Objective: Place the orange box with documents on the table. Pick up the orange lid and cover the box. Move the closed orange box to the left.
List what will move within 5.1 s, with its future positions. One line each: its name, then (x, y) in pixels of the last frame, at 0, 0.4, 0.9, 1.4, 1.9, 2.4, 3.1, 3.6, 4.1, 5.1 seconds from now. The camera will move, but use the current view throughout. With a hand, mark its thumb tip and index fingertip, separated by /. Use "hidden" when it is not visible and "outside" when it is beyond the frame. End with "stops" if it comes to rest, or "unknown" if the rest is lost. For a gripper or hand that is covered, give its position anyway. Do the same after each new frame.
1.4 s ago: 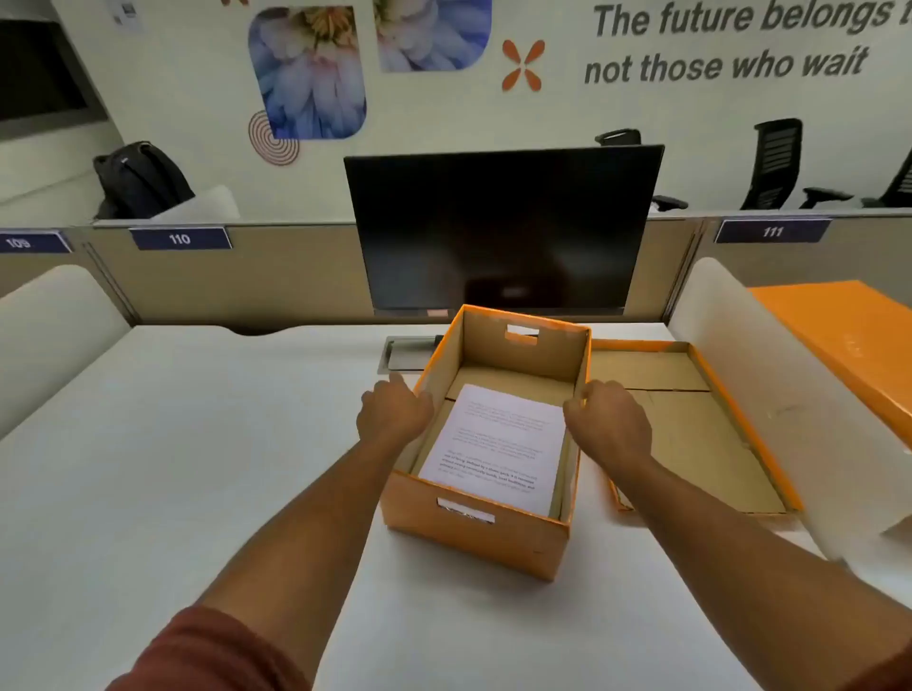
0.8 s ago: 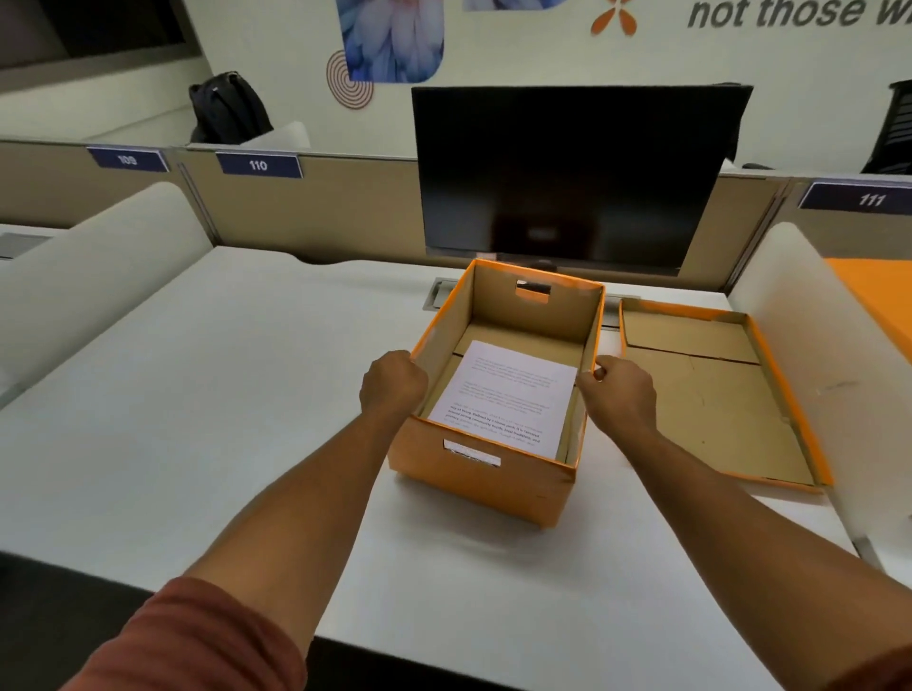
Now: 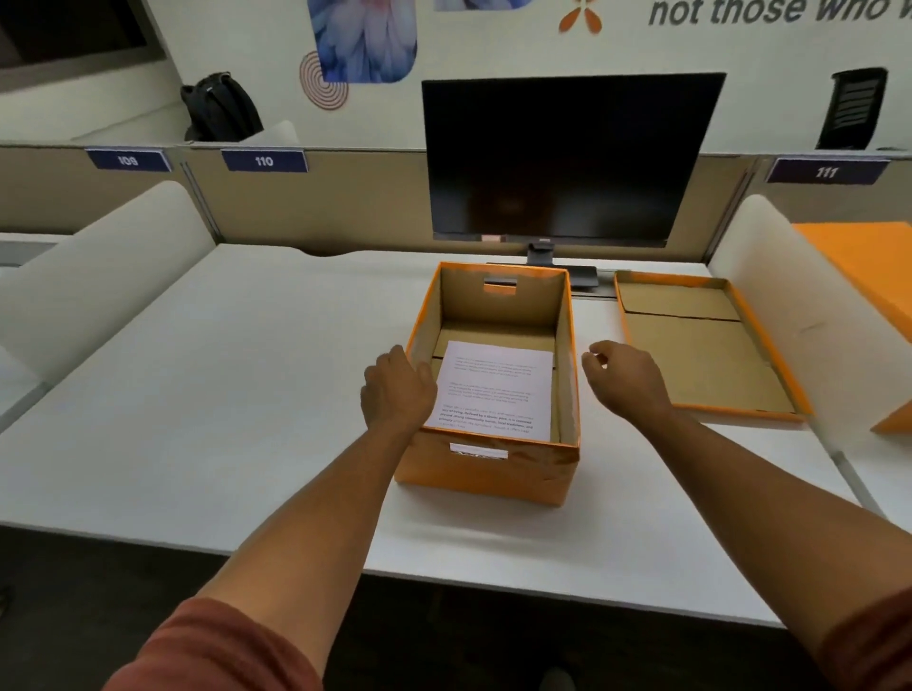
orange cardboard box with documents: (493, 388) (471, 453) stops
orange box lid: (701, 343) (701, 343) (707, 340) (715, 318) (701, 264) (661, 222) (512, 228) (496, 322) (495, 343) (496, 352)
left hand: (419, 361)/(403, 361) (578, 327)/(578, 319) (637, 322)/(644, 322) (622, 307)/(630, 309) (591, 292)/(598, 289) (596, 306)/(600, 316) (448, 308)/(447, 312) (419, 337)/(407, 345) (414, 344)/(403, 348) (425, 365)/(410, 349)
right hand: (588, 351)/(593, 345) (647, 386)/(645, 377) (646, 400)/(657, 402) (656, 353)/(662, 365) (734, 225)/(737, 226) (796, 106)/(767, 130) (672, 245)/(664, 240) (588, 374)/(588, 378) (577, 400)/(578, 403) (574, 415)/(586, 413)

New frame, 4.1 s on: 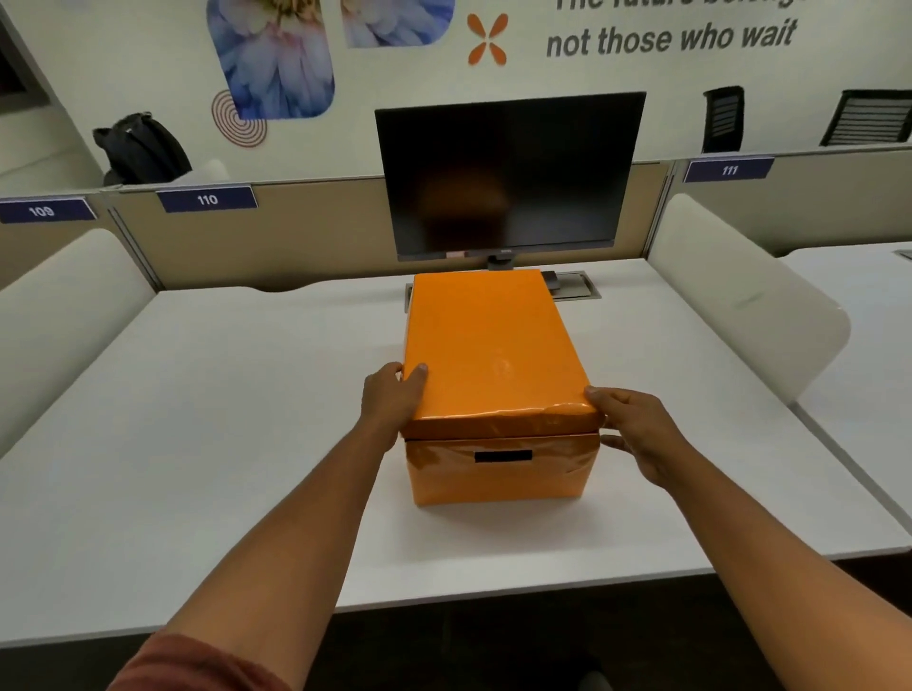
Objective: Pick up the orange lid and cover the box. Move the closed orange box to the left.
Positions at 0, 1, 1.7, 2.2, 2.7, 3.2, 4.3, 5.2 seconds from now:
orange cardboard box with documents: (499, 467) (499, 467) (499, 467) (499, 467) (491, 432) (375, 405) (53, 417) (36, 413)
orange box lid: (494, 349) (496, 357) (494, 363) (496, 361) (475, 341) (363, 320) (84, 324) (46, 325)
left hand: (422, 360)/(405, 367) (434, 379)/(412, 367) (449, 310)/(431, 300) (438, 319)/(413, 305) (393, 334)/(400, 363) (280, 334)/(296, 354) (15, 333)/(25, 349) (47, 343)/(12, 346)
right hand: (590, 389)/(586, 393) (587, 404)/(592, 402) (533, 309)/(539, 312) (561, 296)/(556, 294) (533, 335)/(530, 339) (420, 313)/(424, 308) (153, 330)/(173, 328) (105, 334)/(155, 320)

